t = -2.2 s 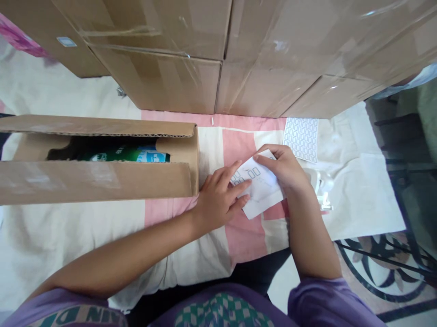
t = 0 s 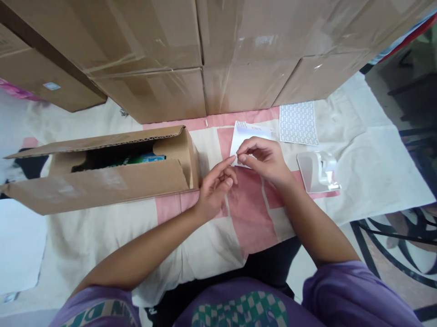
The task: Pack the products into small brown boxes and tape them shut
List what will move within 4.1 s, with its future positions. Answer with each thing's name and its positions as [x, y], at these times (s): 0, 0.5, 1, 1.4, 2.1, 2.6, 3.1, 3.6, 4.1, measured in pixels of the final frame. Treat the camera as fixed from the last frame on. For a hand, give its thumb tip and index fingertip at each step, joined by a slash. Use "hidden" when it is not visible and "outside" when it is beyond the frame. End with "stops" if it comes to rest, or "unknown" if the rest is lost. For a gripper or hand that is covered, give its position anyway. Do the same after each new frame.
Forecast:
long brown cardboard box: [113, 170] [113, 170] [113, 170] [128, 167] [140, 165] [145, 165] [146, 168] [131, 177] [128, 177]
small piece of clear tape: [237, 157] [235, 162] [219, 135] [194, 92] [181, 105] [189, 136] [194, 156] [197, 170] [197, 174]
left hand: [232, 179]/[235, 156] [245, 193]/[241, 153] outside outside/[11, 157] [35, 166]/[39, 129] [66, 160]/[83, 137] [92, 126]/[109, 137] [100, 123]/[112, 140] [102, 125]/[110, 139]
right hand: [237, 159]/[237, 157] [235, 156]/[238, 159] [228, 157]/[232, 143] [179, 165]/[196, 105] [174, 167]/[183, 114] [186, 153]/[200, 127] [202, 160]/[206, 163] [199, 172]/[204, 173] [200, 176]/[208, 175]

